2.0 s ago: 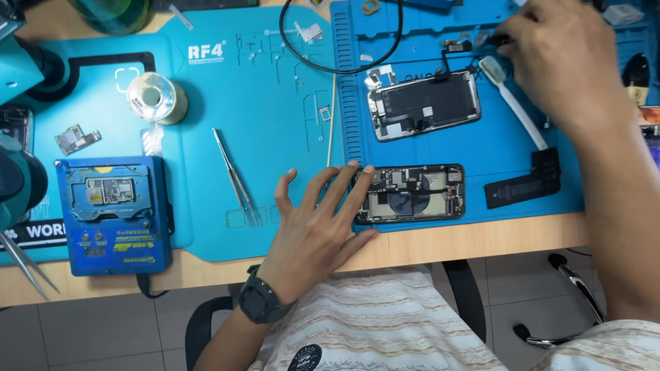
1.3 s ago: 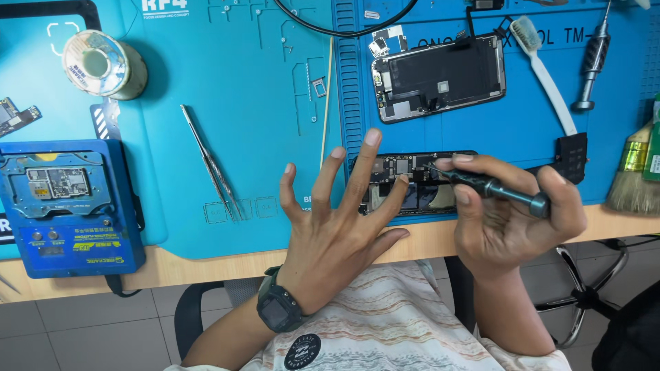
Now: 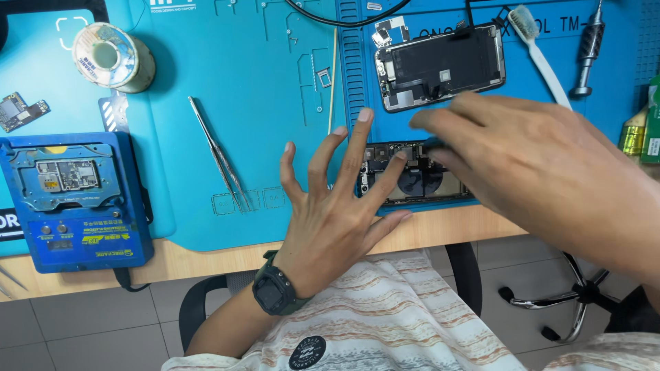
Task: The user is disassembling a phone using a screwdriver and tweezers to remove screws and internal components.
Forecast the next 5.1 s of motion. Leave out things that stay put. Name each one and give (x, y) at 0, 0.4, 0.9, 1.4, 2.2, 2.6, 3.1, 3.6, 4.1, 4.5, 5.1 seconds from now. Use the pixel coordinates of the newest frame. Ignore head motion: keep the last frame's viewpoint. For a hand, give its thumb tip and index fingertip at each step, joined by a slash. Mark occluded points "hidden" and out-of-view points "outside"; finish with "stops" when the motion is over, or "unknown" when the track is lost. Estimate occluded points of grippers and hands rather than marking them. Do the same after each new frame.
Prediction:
dark precision screwdriver: hidden (457, 138) (478, 146) (456, 168) (427, 170) (431, 172) (437, 174) (469, 174) (449, 175) (461, 173) (451, 155)
left hand: (412, 217)/(402, 164) (397, 173)/(387, 146) (419, 153)/(417, 151) (387, 194)/(387, 181) (363, 193)/(377, 195) (370, 194)/(363, 185) (394, 167)/(389, 173) (401, 169)/(392, 188) (377, 177)/(373, 165) (396, 178)/(392, 161) (381, 182)/(367, 162)
right hand: (445, 164)/(425, 134) (437, 154)/(462, 139) (461, 163)/(461, 147) (446, 186)/(451, 169) (423, 198)/(433, 169) (453, 212)/(391, 172) (432, 204)/(422, 153) (476, 204)/(474, 166) (442, 194)/(446, 172) (448, 185)/(461, 164) (437, 163)/(446, 152)

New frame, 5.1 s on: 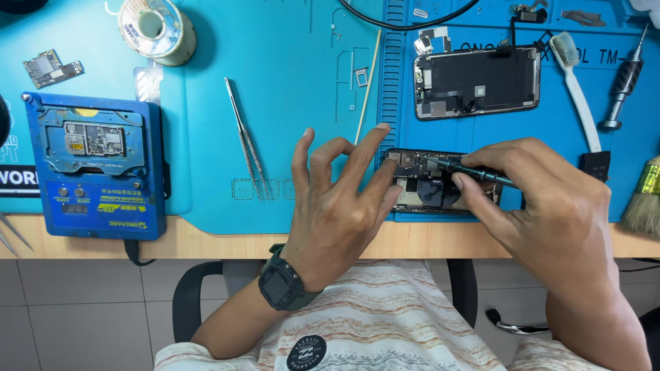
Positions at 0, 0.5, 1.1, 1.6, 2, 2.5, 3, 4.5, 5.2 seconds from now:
dark precision screwdriver: (476, 173) (468, 167) (457, 160) (484, 173) (531, 174) (552, 202) (562, 193) (558, 183) (568, 177)
left hand: (401, 191)/(391, 170) (398, 186)/(381, 162) (415, 186)/(402, 164) (422, 171)/(416, 163) (416, 172)/(415, 172) (412, 169)/(414, 177) (405, 165)/(413, 166) (418, 144)/(415, 148) (435, 169)/(418, 171)
right hand: (461, 180)/(471, 170) (465, 168)/(430, 135) (434, 184)/(456, 137) (465, 185)/(466, 172) (514, 193)/(522, 163) (536, 204)/(554, 193) (545, 190)/(566, 184) (543, 180)/(560, 175) (554, 176)/(574, 177)

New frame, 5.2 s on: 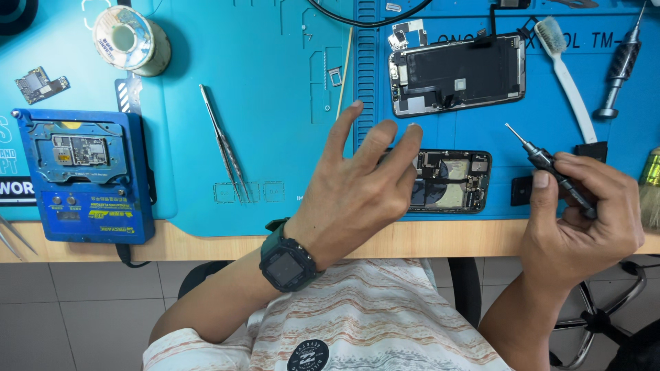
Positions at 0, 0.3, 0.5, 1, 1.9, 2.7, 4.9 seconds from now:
dark precision screwdriver: (553, 170) (554, 171) (548, 167) (546, 161) (537, 156) (529, 143) (529, 143)
left hand: (413, 166)/(397, 168) (401, 167)/(392, 176) (387, 161)/(394, 164) (396, 156)/(395, 155) (396, 145)/(394, 152) (403, 175)/(394, 168) (242, 154)/(213, 127)
right hand: (542, 170)/(564, 170) (542, 170)/(562, 170) (534, 167)/(557, 161) (533, 159)/(552, 156) (528, 160)/(542, 152) (434, 158)/(432, 151) unknown

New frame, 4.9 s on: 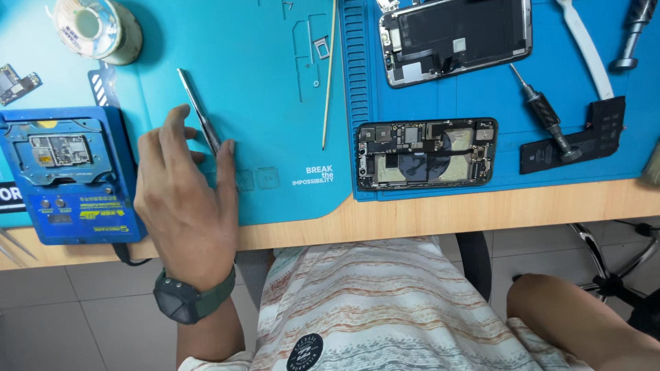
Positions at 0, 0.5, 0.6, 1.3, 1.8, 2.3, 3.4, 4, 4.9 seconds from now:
silver metal tweezers: (208, 129) (470, 243) (482, 244) (452, 213) (450, 198) (443, 199) (445, 197) (445, 195) (469, 211)
left hand: (224, 145)/(189, 118) (440, 289)/(463, 276) (442, 276)/(447, 255) (398, 192)/(389, 150) (398, 192)/(396, 154) (398, 190)/(395, 154) (397, 190)/(395, 154) (397, 193)/(394, 154) (299, 102)/(306, 111)

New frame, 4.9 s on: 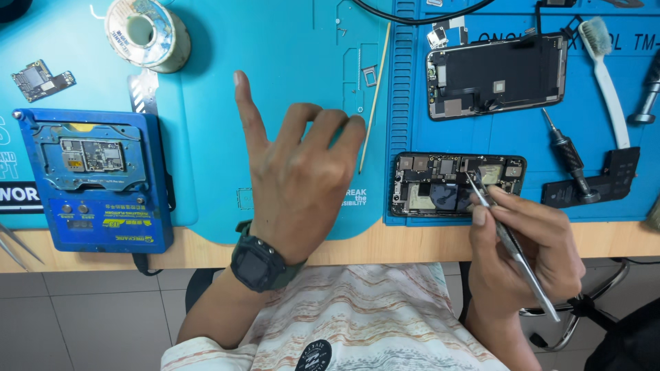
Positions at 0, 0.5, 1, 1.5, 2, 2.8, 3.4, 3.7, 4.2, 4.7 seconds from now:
silver metal tweezers: (513, 247) (480, 247) (474, 242) (474, 241) (481, 257) (557, 160) (547, 144) stops
left hand: (347, 125)/(355, 136) (346, 117)/(344, 129) (370, 128)/(360, 127) (416, 176)/(418, 177) (427, 184)/(420, 196) (394, 177)/(383, 176) (426, 227)/(424, 163) (424, 225)/(425, 162) (428, 227)/(425, 162) (426, 227)/(422, 156)
right hand: (478, 208)/(495, 213) (446, 217)/(459, 221) (440, 214)/(454, 221) (439, 215)/(454, 223) (442, 227)/(452, 235) (546, 169)/(569, 166) (440, 186)/(458, 182) (439, 185)/(453, 180) (439, 188)/(461, 185) (440, 193)/(452, 182)

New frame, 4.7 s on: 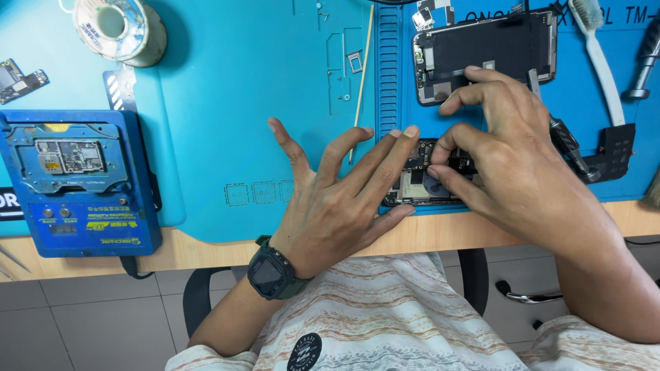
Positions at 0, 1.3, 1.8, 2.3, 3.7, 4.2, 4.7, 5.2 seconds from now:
left hand: (421, 214)/(414, 140) (422, 217)/(412, 140) (420, 219)/(410, 139) (406, 217)/(451, 137) (418, 194)/(437, 70) stops
right hand: (434, 179)/(446, 167) (432, 181)/(444, 177) (429, 183)/(432, 182) (429, 187)/(419, 152) (434, 157)/(444, 152) (436, 154)/(446, 146) (434, 153)/(438, 147) (436, 155)/(447, 149)

